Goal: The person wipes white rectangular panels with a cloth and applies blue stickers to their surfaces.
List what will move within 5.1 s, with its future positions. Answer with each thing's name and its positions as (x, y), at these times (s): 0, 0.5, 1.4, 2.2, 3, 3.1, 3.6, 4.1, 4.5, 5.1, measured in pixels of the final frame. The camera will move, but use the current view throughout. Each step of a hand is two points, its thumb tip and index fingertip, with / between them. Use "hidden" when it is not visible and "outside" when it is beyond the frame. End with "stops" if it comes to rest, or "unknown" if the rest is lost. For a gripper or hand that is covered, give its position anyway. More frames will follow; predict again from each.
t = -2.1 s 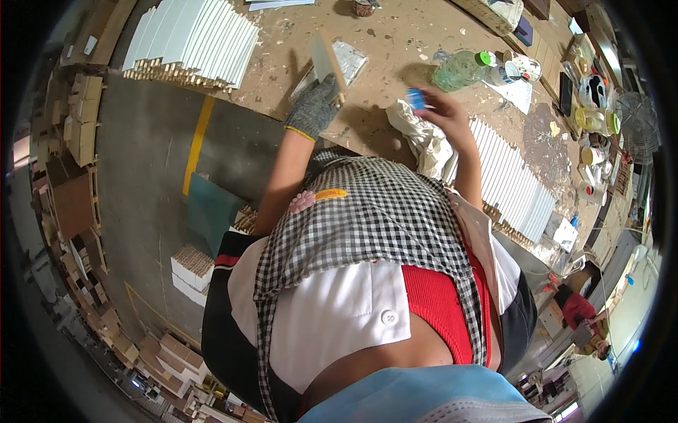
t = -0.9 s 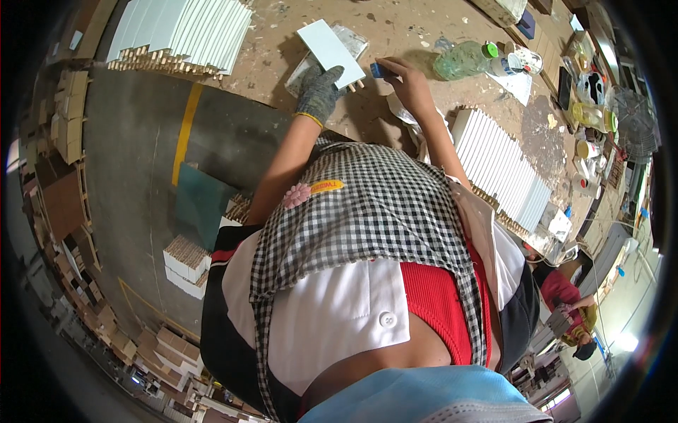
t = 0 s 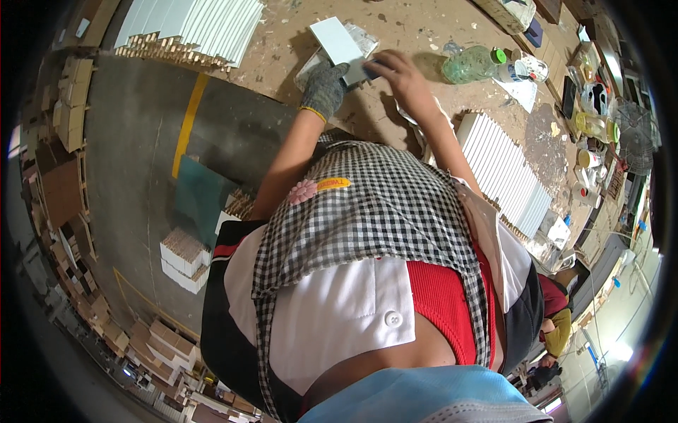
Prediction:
white panel with dowels: (340, 49) (322, 63) (326, 66) (329, 61) (340, 57) (342, 57) (339, 61) (332, 64) stops
small blue scraper: (372, 70) (426, 60) (346, 44) (534, 101) (528, 101) stops
white cloth: (424, 129) (424, 129) (424, 129) (424, 129) (412, 115) (379, 79) (365, 44) (391, 29) (357, 70) (349, 95)
left hand: (346, 63)/(348, 57) (312, 83)/(324, 73) (308, 91)/(309, 92) (321, 97)/(297, 73) (331, 91)/(306, 65) (334, 86)/(313, 65) (338, 88)/(314, 65) (319, 92)/(304, 80) (313, 84)/(317, 81) (304, 80)/(328, 78)
right hand: (393, 80)/(367, 63) (426, 71)/(429, 52) (356, 53)/(354, 36) (527, 100)/(534, 100) (418, 109)/(414, 93) (384, 88)/(380, 69) (369, 44)/(372, 40) (398, 21)/(395, 23) (363, 12)/(368, 21) (340, 122)/(321, 110)

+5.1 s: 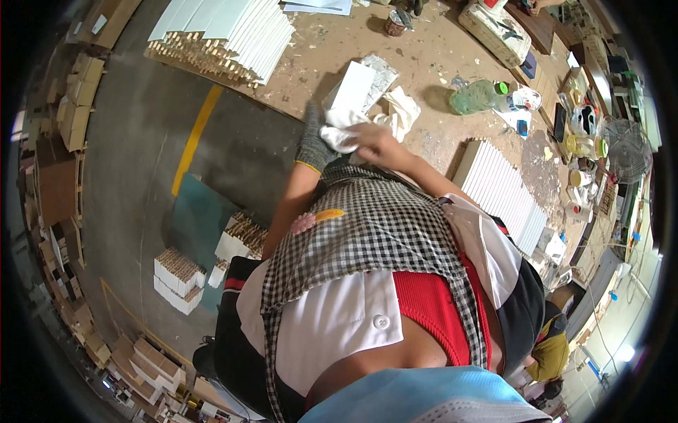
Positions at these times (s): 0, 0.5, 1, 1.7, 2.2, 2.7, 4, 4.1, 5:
white panel with dowels: (352, 91) (364, 136) (332, 96) (295, 75) stops
white panel with dowels: hidden hidden hidden (465, 164) (443, 157) (372, 92) (356, 82) (357, 81) (359, 92)
white cloth: (371, 122) (387, 112) (452, 118) (449, 217) (468, 244) (476, 169) (352, 107) (338, 118) (474, 108)
left hand: (326, 106)/(347, 106) (356, 140)/(354, 128) (330, 116)/(319, 96) (398, 126)/(400, 108) (433, 176)/(424, 159) (351, 100)/(349, 87) (344, 120)/(338, 102) (339, 118)/(341, 102) (355, 124)/(332, 100)
right hand: (359, 146)/(343, 134) (368, 97)/(378, 99) (477, 97)/(463, 101) (484, 205)/(471, 217) (511, 249)/(493, 244) (500, 164)/(482, 150) (368, 109)/(360, 97) (347, 126)/(338, 116) (495, 91)/(501, 87)

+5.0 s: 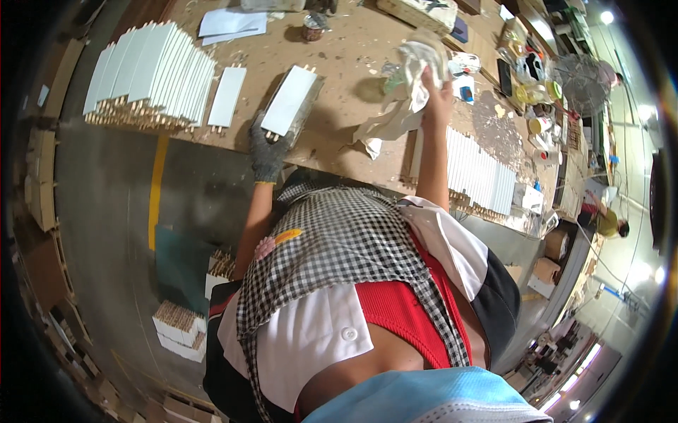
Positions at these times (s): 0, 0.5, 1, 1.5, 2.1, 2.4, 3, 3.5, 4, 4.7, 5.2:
white panel with dowels: (288, 100) (287, 100) (284, 101) (285, 100) (283, 109) (284, 109) (273, 104) (284, 105) (281, 104) (281, 111) (275, 123)
white cloth: (408, 90) (404, 102) (402, 114) (391, 97) (304, 94) (308, 90) (319, 87) (316, 91) (307, 116) (309, 110) (324, 103)
green plastic bottle: (396, 82) (402, 79) (460, 83) (380, 63) stops
left hand: (291, 133)/(264, 114) (289, 133)/(262, 114) (285, 144)/(248, 122) (288, 137)/(255, 115) (293, 132)/(268, 113) (296, 131)/(269, 111) (273, 134)/(251, 117) (274, 130)/(264, 120) (280, 150)/(254, 131) (282, 140)/(253, 118) (285, 135)/(256, 115)
right hand: (424, 68)/(431, 63) (417, 63)/(434, 55) (454, 83)/(445, 72) (405, 47)/(418, 43) (299, 104)/(297, 93) (294, 102)/(290, 94) (305, 68)/(306, 68) (314, 78)/(315, 76) (280, 148)/(277, 143) (291, 148)/(278, 141) (313, 134)/(292, 123)

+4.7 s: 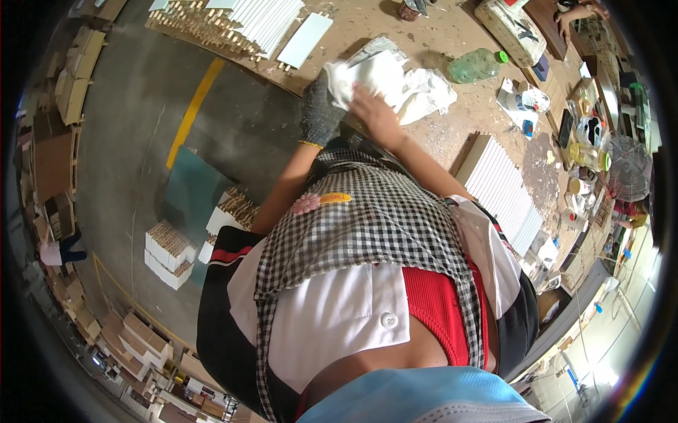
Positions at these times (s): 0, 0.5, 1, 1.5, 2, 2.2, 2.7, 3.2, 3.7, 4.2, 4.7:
white panel with dowels: (366, 74) (356, 82) (328, 39) (315, 54) stops
white panel with dowels: hidden hidden hidden hidden (451, 154) (441, 159) (368, 81) (376, 86) (362, 100) (354, 96) (378, 77)
white cloth: (390, 85) (404, 83) (457, 108) (496, 258) (473, 265) (477, 254) (477, 173) (366, 94) (388, 79) (374, 79) (367, 100)
left hand: (352, 102)/(332, 70) (357, 99)/(337, 69) (322, 68)/(296, 44) (359, 58)/(349, 37) (443, 167)/(439, 150) (434, 164)/(430, 145) (347, 85)/(345, 79) (358, 105)/(343, 84) (368, 126)/(339, 86) (362, 113)/(334, 81) (358, 116)/(330, 79)
right hand: (359, 113)/(349, 101) (383, 109)/(368, 90) (486, 112)/(475, 104) (491, 236)/(486, 218) (464, 273)/(463, 256) (489, 252)/(488, 235) (496, 171)/(486, 154) (361, 103)/(359, 87) (383, 94)/(380, 80) (372, 94)/(370, 88) (369, 117)/(359, 102)

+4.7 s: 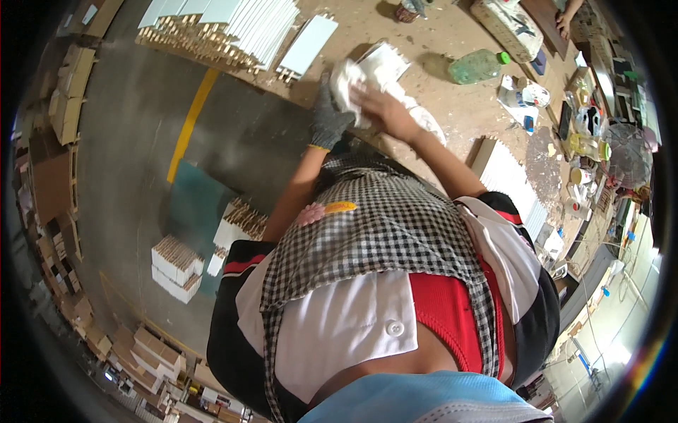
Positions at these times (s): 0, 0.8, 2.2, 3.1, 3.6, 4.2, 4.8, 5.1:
white panel with dowels: (376, 70) (365, 76) (365, 93) (372, 86) (378, 87) (385, 84) (378, 84) (376, 86)
white cloth: (366, 93) (405, 98) (392, 74) (393, 83) (414, 74) (461, 92) (457, 98) (449, 93)
green plastic bottle: (477, 67) (477, 67) (477, 67) (477, 67) (477, 67) (481, 70) (506, 76) (490, 62)
left hand: (356, 110)/(327, 72) (367, 105)/(342, 70) (363, 119)/(336, 86) (362, 112)/(339, 82) (367, 114)/(342, 83) (361, 114)/(341, 80) (359, 113)/(336, 78) (357, 115)/(332, 82)
right hand: (368, 110)/(357, 95) (413, 86)/(414, 84) (391, 82)/(385, 73) (371, 108)/(367, 94) (411, 76)/(408, 62) (492, 63)/(503, 59) (514, 99)/(505, 93) (510, 82)/(502, 77)

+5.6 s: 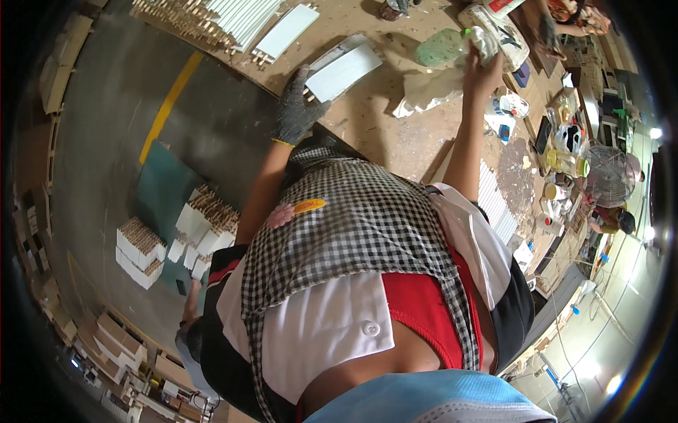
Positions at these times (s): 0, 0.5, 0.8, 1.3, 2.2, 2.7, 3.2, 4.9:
white panel with dowels: (343, 72) (345, 63) (348, 63) (344, 71) (300, 29) stops
white panel with dowels: hidden hidden hidden hidden hidden (447, 164) (447, 164) (385, 117)
white cloth: (440, 85) (369, 91) (372, 89) (388, 65) (503, 226) (481, 303) (470, 285) (415, 112)
plastic-wrapped white block: (337, 56) (337, 56) (337, 56) (337, 56) (364, 58) (427, 110) (430, 126) (430, 126)
left hand: (327, 103)/(308, 68) (325, 101)/(304, 69) (331, 98)/(309, 66) (339, 104)/(315, 68) (351, 95)/(339, 46) (382, 122)/(382, 76) (411, 167)/(409, 136) (367, 136)/(361, 101)
right hand: (464, 50)/(474, 50) (334, 110)/(321, 92) (338, 108)/(329, 95) (385, 79)/(384, 65) (528, 245)/(536, 207) (506, 305)/(521, 278) (498, 296)/(511, 274) (412, 112)/(412, 116)

